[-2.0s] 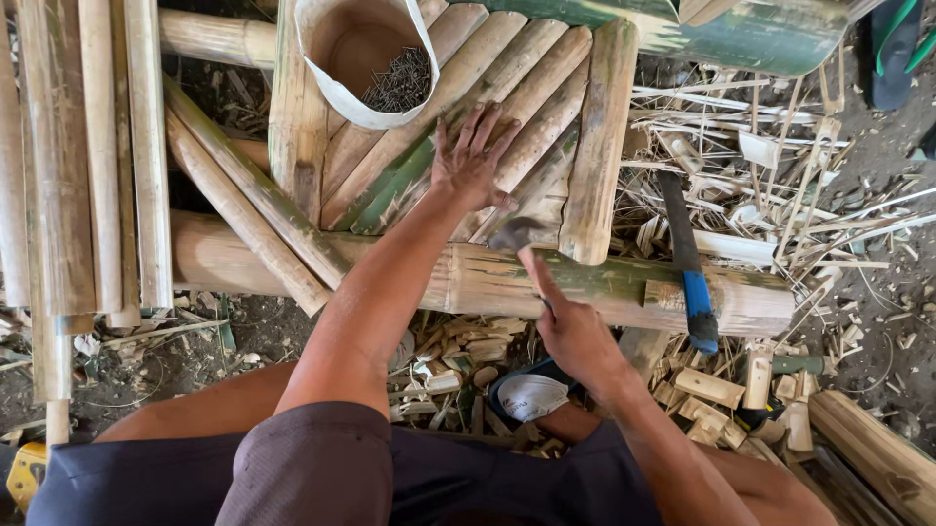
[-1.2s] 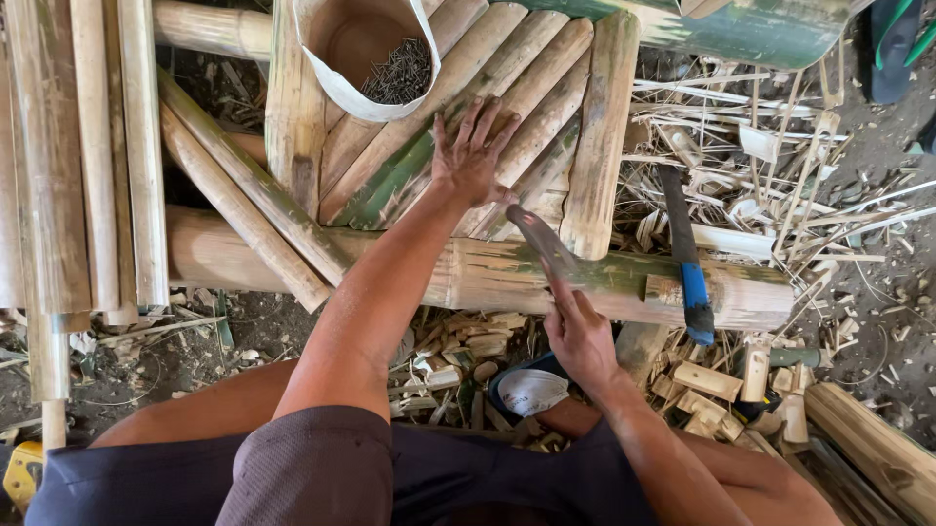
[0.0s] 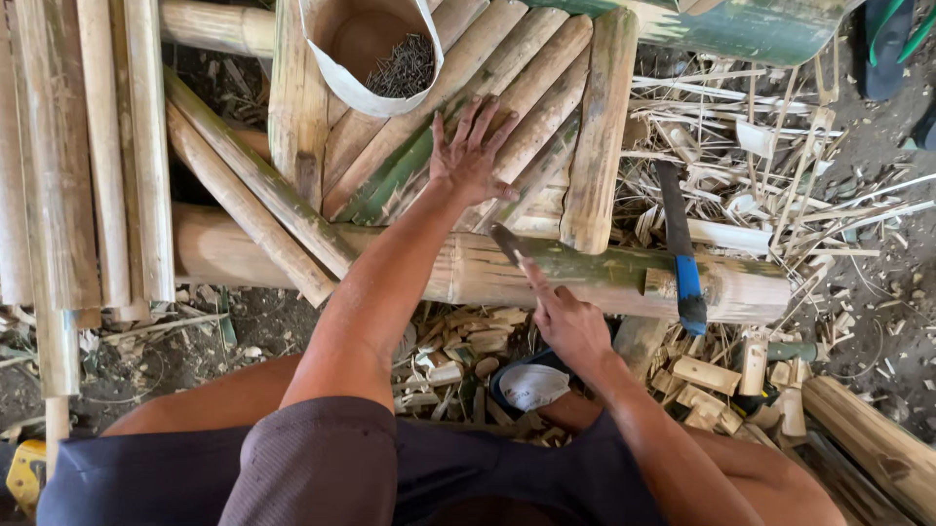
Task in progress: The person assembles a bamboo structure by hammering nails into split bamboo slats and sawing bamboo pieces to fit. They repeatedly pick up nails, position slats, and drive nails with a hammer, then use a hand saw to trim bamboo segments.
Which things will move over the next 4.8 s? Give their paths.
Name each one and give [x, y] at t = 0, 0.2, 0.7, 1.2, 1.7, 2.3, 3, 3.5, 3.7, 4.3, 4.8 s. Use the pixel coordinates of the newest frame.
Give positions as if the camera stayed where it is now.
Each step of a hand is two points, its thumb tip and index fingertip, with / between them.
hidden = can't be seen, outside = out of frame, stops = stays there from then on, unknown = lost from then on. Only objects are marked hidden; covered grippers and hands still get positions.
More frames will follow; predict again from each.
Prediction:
claw hammer with orange and black handle: [529, 272] [561, 264] [430, 208] stops
machete with blue handle: [682, 247] [682, 247] [682, 247] [682, 247] [682, 247] [682, 247] [711, 250] [774, 285] [874, 293] [825, 283] [837, 270]
short pale bamboo slat: [722, 235] [722, 235] [722, 235] [722, 235] [727, 248] [740, 214] [541, 197] [655, 252] [671, 266] stops
left hand: [520, 207]/[515, 118] [520, 195]/[508, 118] [462, 229]/[461, 207] [663, 301]/[665, 294] [668, 284]/[674, 275] [725, 275]/[726, 271] [531, 231]/[533, 207] [655, 274]/[650, 270] [682, 281]/[674, 279] [674, 302]/[677, 282] [656, 291]/[659, 279]
right hand: [547, 304]/[545, 259] [562, 299]/[573, 259] [484, 239]/[480, 222] [768, 230]/[759, 217] [716, 217]/[721, 233] [741, 305]/[768, 288] [701, 286]/[756, 261] [740, 362]/[747, 366] [822, 400]/[850, 393] [793, 386]/[816, 374] [795, 370]/[816, 362]

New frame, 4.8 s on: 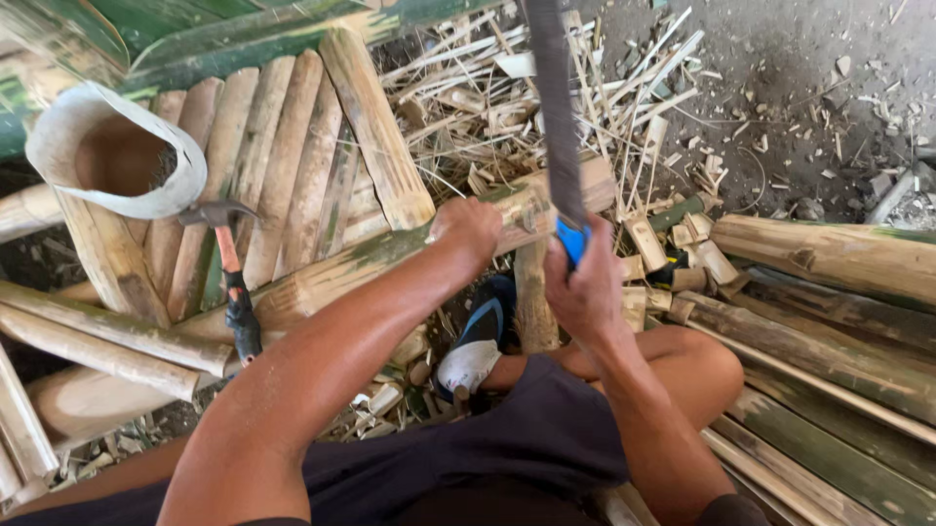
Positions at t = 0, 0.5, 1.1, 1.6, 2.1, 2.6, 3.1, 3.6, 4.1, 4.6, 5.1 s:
machete with blue handle: [562, 146] [549, 141] [505, 189] [512, 194] [429, 170] [408, 180] [449, 199] [450, 198] [438, 202] [512, 184] [557, 176]
short pale bamboo slat: [512, 210] [509, 210] [501, 210] [347, 206] [350, 219] [343, 214] [341, 212] [342, 212] [346, 209] [351, 204] [422, 230]
left hand: [453, 240]/[454, 228] [449, 256]/[451, 236] [461, 248]/[457, 235] [359, 261]/[332, 214] [368, 279]/[351, 251] [354, 277]/[336, 249] [348, 283]/[331, 248] [348, 284]/[332, 249] [351, 281]/[337, 247] [357, 278]/[343, 247] [403, 234]/[419, 188]
right hand: [557, 244]/[572, 228] [552, 241]/[561, 230] [531, 246]/[543, 235] [532, 255]/[548, 245] [475, 227]/[485, 207] [465, 213]/[480, 207] [483, 211]/[496, 198] [487, 210]/[496, 196] [469, 215]/[479, 202] [527, 191]/[532, 180] [597, 246]/[610, 238]

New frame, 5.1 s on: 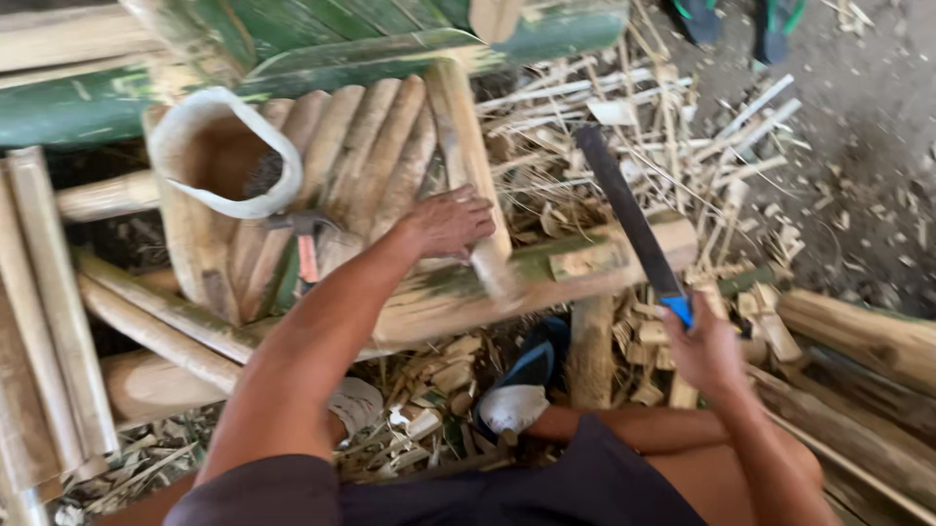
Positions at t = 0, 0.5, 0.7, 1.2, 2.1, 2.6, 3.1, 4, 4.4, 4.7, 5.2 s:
machete with blue handle: [641, 238] [600, 238] [678, 203] [572, 235] [664, 198] [575, 224] [596, 233] [574, 230] [569, 251] [633, 195] [607, 190]
short pale bamboo slat: [488, 263] [558, 272] [557, 269] [555, 272] [631, 229] [558, 254] [549, 268] [548, 256] [555, 258] [550, 253] [550, 250]
left hand: [468, 263]/[491, 220] [541, 313]/[527, 295] [543, 310]/[528, 295] [541, 312]/[528, 289] [570, 295]/[563, 269] [552, 294]/[547, 294] [536, 279]/[516, 263] [522, 259]/[530, 248] stops
right hand: [665, 312]/[679, 305] [591, 312]/[608, 293] [632, 309]/[649, 287] [579, 299]/[595, 283] [635, 286]/[652, 272] [592, 293]/[611, 280] [597, 300]/[608, 297] [588, 294]/[603, 281] [584, 297]/[602, 286] [628, 293]/[642, 278] [616, 287]/[626, 268]

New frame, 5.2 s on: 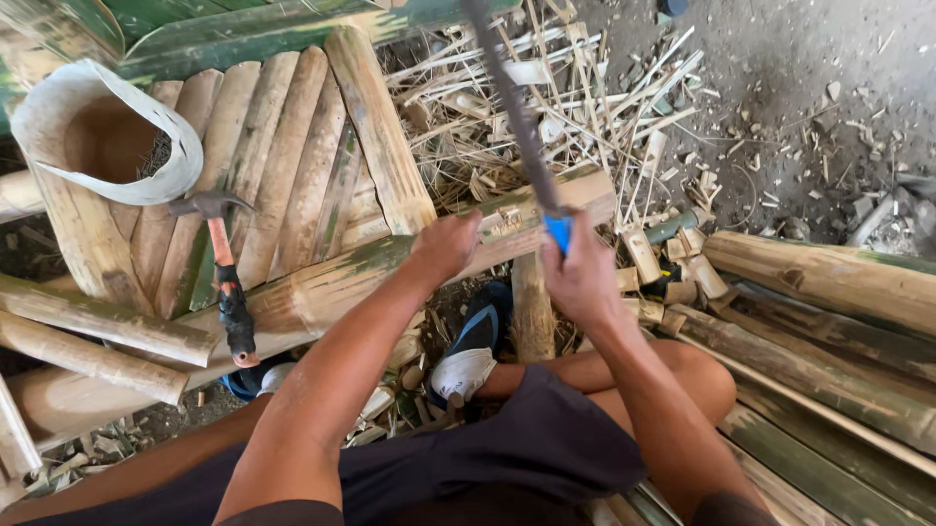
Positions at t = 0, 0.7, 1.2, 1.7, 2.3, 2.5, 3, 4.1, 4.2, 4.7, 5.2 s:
claw hammer with orange and black handle: [225, 267] [225, 267] [225, 267] [225, 267] [225, 267] [225, 267] [225, 267] [244, 280] [257, 268] [290, 242] [432, 209]
machete with blue handle: [532, 153] [533, 210] [499, 209] [516, 187] [487, 205] stops
short pale bamboo slat: [494, 224] [490, 222] [484, 223] [376, 215] [311, 192] [296, 183] [304, 188] [196, 213] stops
left hand: [471, 237]/[473, 225] [478, 235]/[471, 229] [477, 235]/[472, 232] [375, 202]/[392, 195] [316, 212]/[337, 190] [354, 251]/[342, 202] [359, 246]/[370, 202] [163, 166]/[167, 145] [164, 157]/[171, 146] [143, 144]/[148, 133] [231, 144]/[233, 126]
right hand: [554, 248]/[563, 228] [537, 252]/[546, 241] [528, 264]/[544, 254] [546, 237]/[562, 235] [393, 212]/[400, 183] [372, 208]/[383, 181] [389, 212]/[376, 159] [235, 288]/[264, 266] [248, 287]/[265, 275] [280, 254]/[292, 258] [433, 230]/[438, 220]

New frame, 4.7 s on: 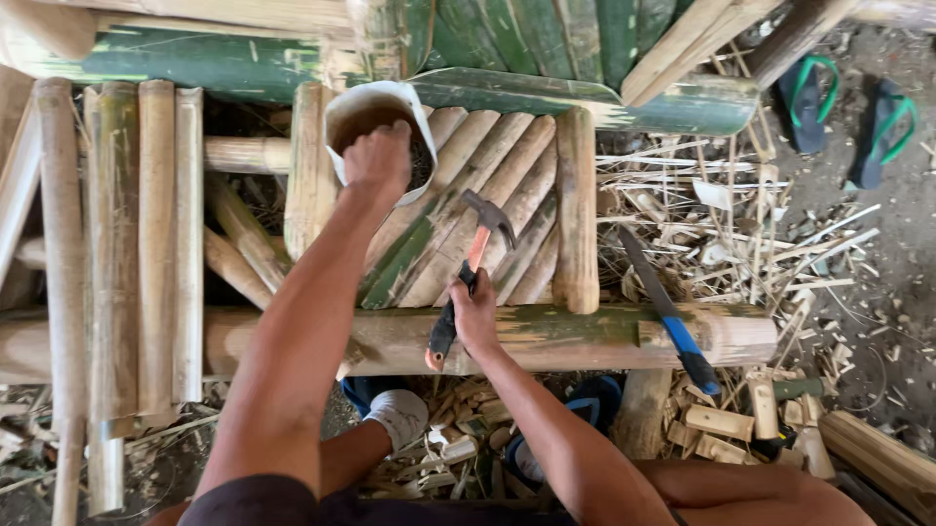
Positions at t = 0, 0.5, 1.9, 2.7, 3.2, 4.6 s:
claw hammer with orange and black handle: [468, 272] [620, 300] [580, 260] [574, 262] [570, 255] [595, 247]
left hand: [394, 149]/[399, 140] [478, 182]/[489, 168] [542, 240]/[535, 236] [546, 240]/[515, 213] [545, 242]/[513, 208] [520, 242]/[504, 205]
right hand: [453, 279]/[459, 285] [609, 316]/[613, 307] [589, 287]/[574, 237] [594, 298]/[576, 253] [577, 275]/[561, 228] [603, 279]/[595, 237]

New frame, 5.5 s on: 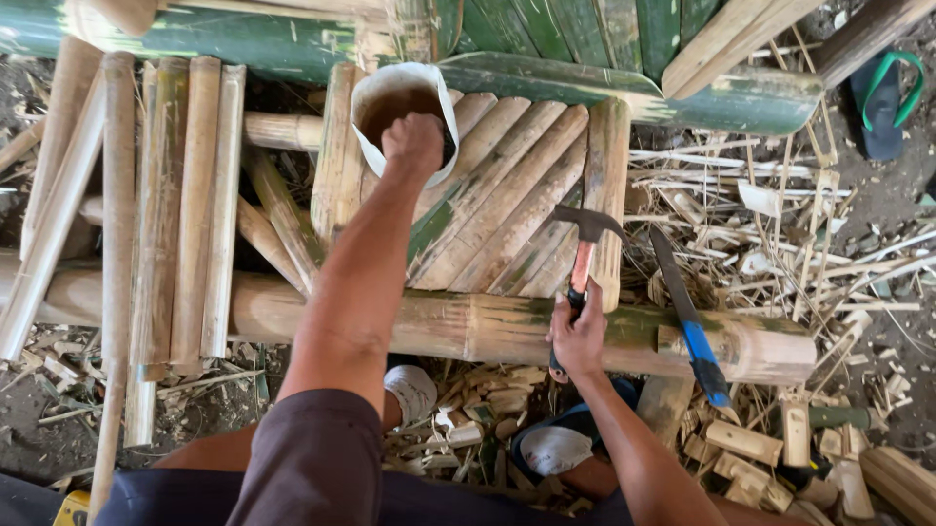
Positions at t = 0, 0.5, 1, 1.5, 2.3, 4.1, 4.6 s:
claw hammer with orange and black handle: [578, 286] [574, 305] [600, 360] [592, 348] [586, 327] [517, 314] [540, 362]
left hand: [428, 137]/[432, 136] [465, 201]/[479, 193] [524, 300]/[523, 292] [525, 299]/[519, 292] [520, 295]/[518, 290] [481, 270]/[496, 263] [696, 351]/[711, 359]
right hand: [563, 299]/[575, 274] [559, 302]/[564, 284] [596, 368]/[608, 336] [580, 357]/[594, 306] [591, 344]/[589, 286] [513, 319]/[515, 294] [785, 401]/[772, 359]

